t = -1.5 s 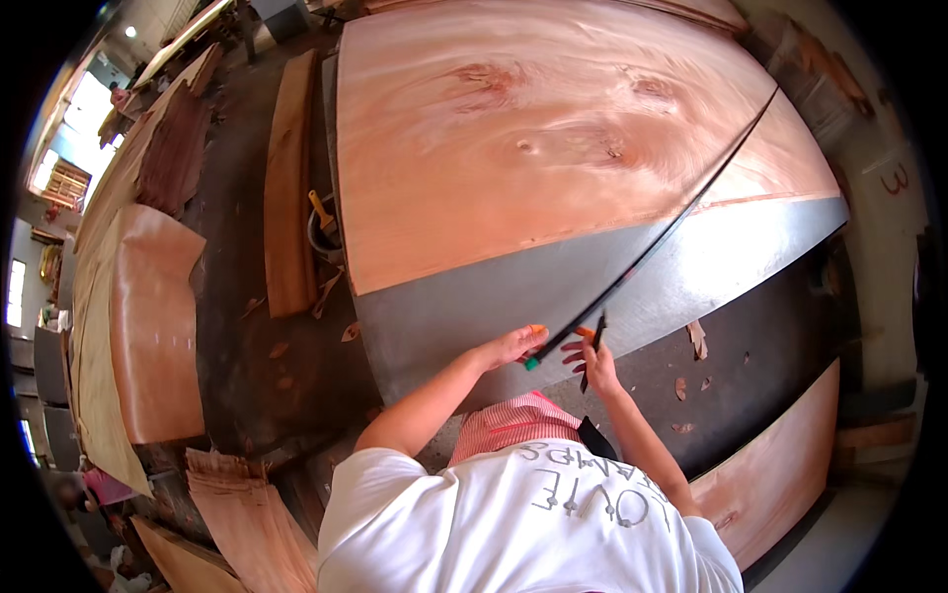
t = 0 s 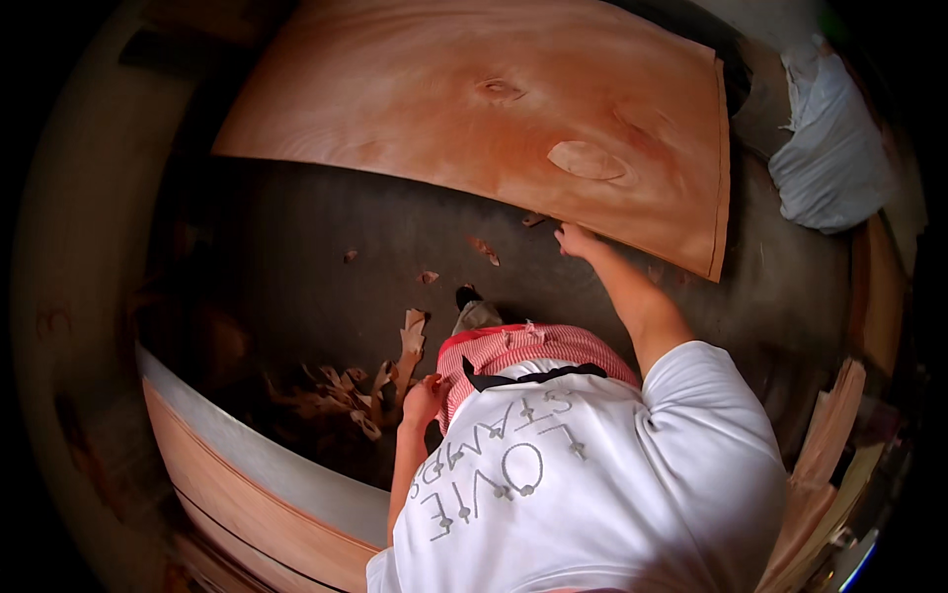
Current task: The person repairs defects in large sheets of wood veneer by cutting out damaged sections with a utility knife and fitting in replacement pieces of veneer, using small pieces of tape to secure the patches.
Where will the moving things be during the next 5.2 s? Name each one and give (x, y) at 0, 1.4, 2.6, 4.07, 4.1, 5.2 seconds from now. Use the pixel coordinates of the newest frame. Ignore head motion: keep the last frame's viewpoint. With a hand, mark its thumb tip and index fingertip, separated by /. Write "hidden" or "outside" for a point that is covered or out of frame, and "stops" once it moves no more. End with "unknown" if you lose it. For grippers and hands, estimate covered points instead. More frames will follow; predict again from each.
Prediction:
black utility knife: hidden (504, 138) (478, 171) (529, 117) stops
left hand: (448, 385)/(439, 380) (394, 159)/(386, 159) (486, 92)/(485, 90) (491, 72)/(489, 72) (492, 72)/(490, 72) (497, 77)/(496, 76)
right hand: (555, 233)/(559, 237) (498, 138)/(498, 142) (473, 164)/(470, 166) (528, 110)/(527, 113) stops

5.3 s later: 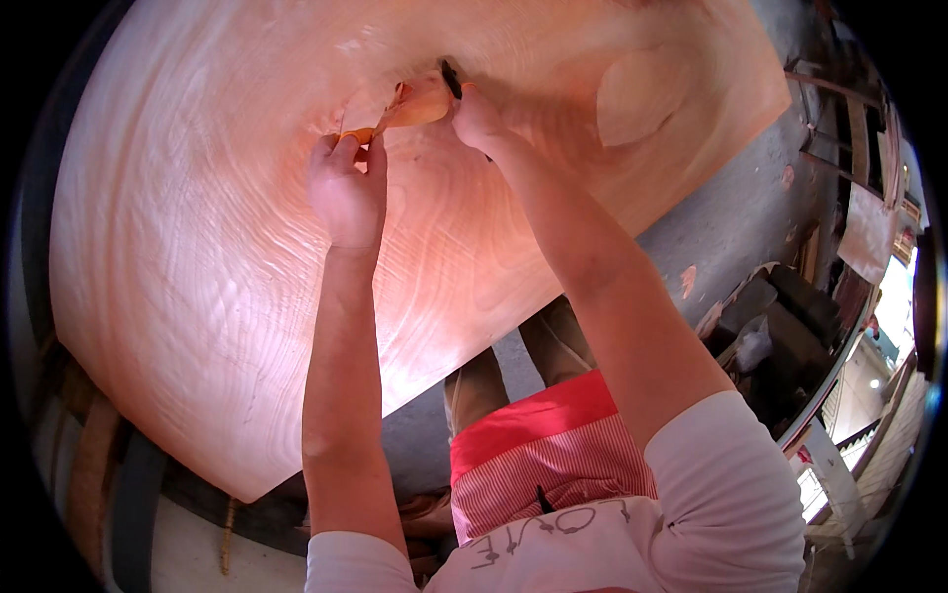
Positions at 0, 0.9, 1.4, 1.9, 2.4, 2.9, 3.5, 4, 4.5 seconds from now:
black utility knife: (461, 98) (448, 95) (542, 253) (608, 425) (612, 494) (550, 493) (482, 494) (477, 493) (469, 494)
small oval veneer piece with knot hole: (413, 105) (465, 189) (495, 244) (582, 407) (578, 478) (529, 473) (471, 484) (470, 476) (463, 475)
large veneer sheet with oval patch: (394, 200) (394, 200) (394, 200) (394, 200) (394, 200) (394, 200) (297, 308) (263, 317) (269, 318)
left hand: (375, 141)/(371, 141) (423, 83)/(412, 80) (467, 212)/(473, 210) (565, 395)/(578, 397) (548, 501)/(567, 480) (381, 464)/(383, 460) (311, 452)/(314, 452) (297, 459)/(305, 460) (302, 447)/(305, 444)
right hand: (456, 102)/(460, 98) (442, 110)/(449, 108) (524, 242)/(519, 260) (592, 427)/(608, 406) (607, 489)/(604, 483) (539, 489)/(537, 481) (473, 494)/(478, 490) (465, 490)/(469, 485) (461, 494)/(460, 485)

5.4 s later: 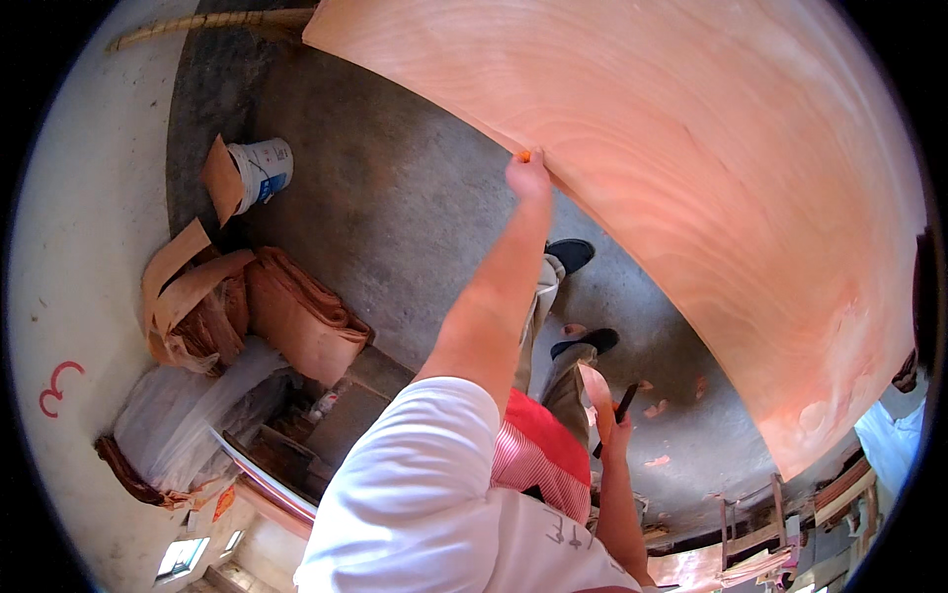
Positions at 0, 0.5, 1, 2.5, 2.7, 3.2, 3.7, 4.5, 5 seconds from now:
black utility knife: (618, 415) (606, 409) (633, 420) (658, 557) (603, 565) (526, 572) outside outside outside
small oval veneer piece with knot hole: (597, 396) (591, 396) (627, 404) (649, 534) (593, 547) (524, 559) (532, 576) outside outside
large veneer sheet with oval patch: (711, 148) (724, 165) (759, 198) outside stops
left hand: (537, 149)/(535, 153) (494, 127)/(506, 127) (503, 115)/(506, 122) (586, 325)/(576, 320) (619, 398)/(606, 389) (588, 538)/(586, 520) outside/(534, 586) outside outside
right hand: (606, 407)/(610, 403) (594, 406)/(597, 406) (624, 412)/(621, 414) (655, 556)/(654, 552) (600, 564)/(600, 558) (528, 570)/(526, 566) outside/(526, 592) outside outside

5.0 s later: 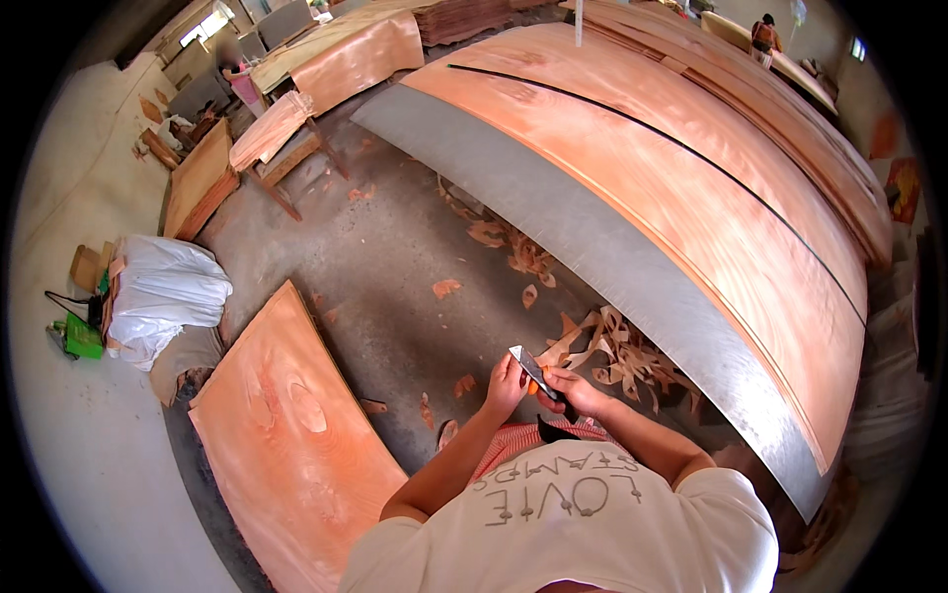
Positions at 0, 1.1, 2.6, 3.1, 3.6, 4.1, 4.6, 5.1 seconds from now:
black utility knife: (542, 385) (549, 386) (562, 393) (571, 358) (570, 355) (578, 325) (569, 334) (563, 338)
silver knife blade: (518, 354) (528, 364) (472, 366) (552, 394) (524, 357) (510, 321) (494, 339) (491, 343)
left hand: (517, 355)/(528, 360) (530, 364)/(539, 371) (442, 349)/(442, 348) (528, 362)/(519, 341) (543, 362)/(543, 348) (496, 318)/(507, 326) (509, 327)/(515, 328) (506, 333)/(511, 337)
right hand: (547, 374)/(539, 391) (558, 383)/(547, 399) (554, 399)/(551, 400) (549, 369)/(559, 371) (552, 353)/(553, 357) (574, 335)/(582, 327) (566, 347)/(578, 331) (560, 350)/(572, 335)

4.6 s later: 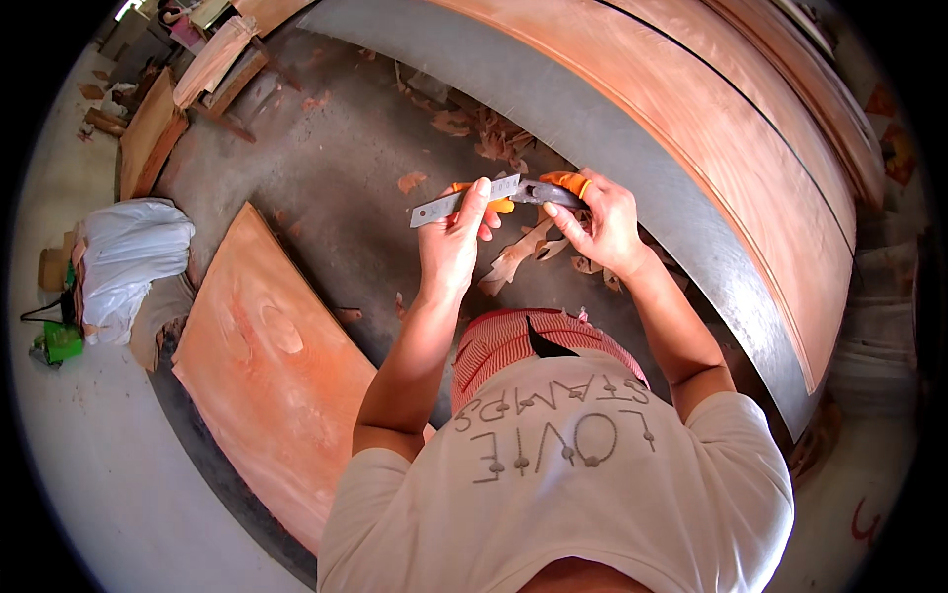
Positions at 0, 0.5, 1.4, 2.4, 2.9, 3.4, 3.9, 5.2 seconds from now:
black utility knife: (554, 194) (546, 200) (529, 239) (542, 257) (547, 259) (543, 270) (540, 266) (502, 235)
silver knife blade: (464, 200) (461, 208) (452, 249) (475, 272) (476, 272) (476, 282) (504, 266) hidden
left hand: (481, 184)/(488, 187) (477, 195)/(484, 200) (474, 237)/(476, 240) (489, 262)/(493, 263) (497, 261)/(499, 263) (492, 271)/(497, 274) (491, 265)/(499, 268) (487, 231)/(509, 235)
right hand: (552, 209)/(564, 191) (544, 215)/(558, 198) (528, 251)/(529, 229) (542, 273)/(540, 246) (545, 274)/(544, 246) (543, 282)/(541, 256) (536, 277)/(534, 252) (506, 246)/(503, 217)

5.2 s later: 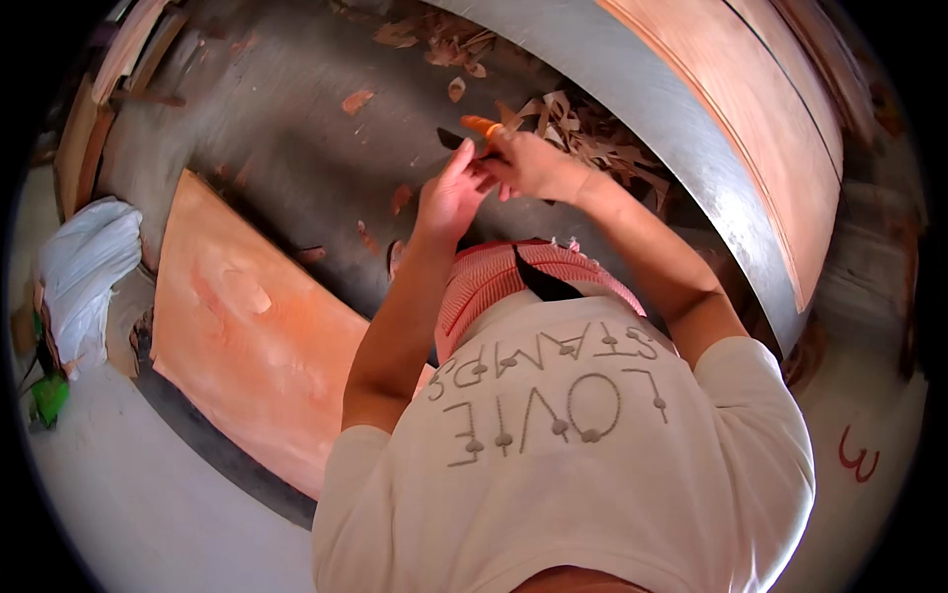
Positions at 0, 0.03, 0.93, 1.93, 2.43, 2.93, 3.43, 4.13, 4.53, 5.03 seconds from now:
black utility knife: (477, 153) (476, 154) (417, 185) (426, 194) (420, 188) (425, 211) (431, 212) (331, 144) (323, 99) outside
silver knife blade: hidden hidden (439, 180) (463, 138) (460, 131) (435, 137) (440, 146) (318, 105) hidden hidden
left hand: (458, 151)/(487, 152) (455, 151)/(481, 150) (450, 195)/(435, 185) (462, 213)/(445, 199) (451, 205)/(438, 195) (405, 182)/(428, 178) (422, 184)/(448, 172) (335, 144)/(333, 116) (330, 102)/(328, 87) outside
right hand: (484, 166)/(475, 131) (481, 167)/(478, 132) (451, 188)/(446, 192) (482, 115)/(483, 120) (478, 115)/(478, 119) (442, 138)/(434, 146) (448, 141)/(424, 146) (349, 134)/(351, 114) (332, 91)/(343, 83) outside

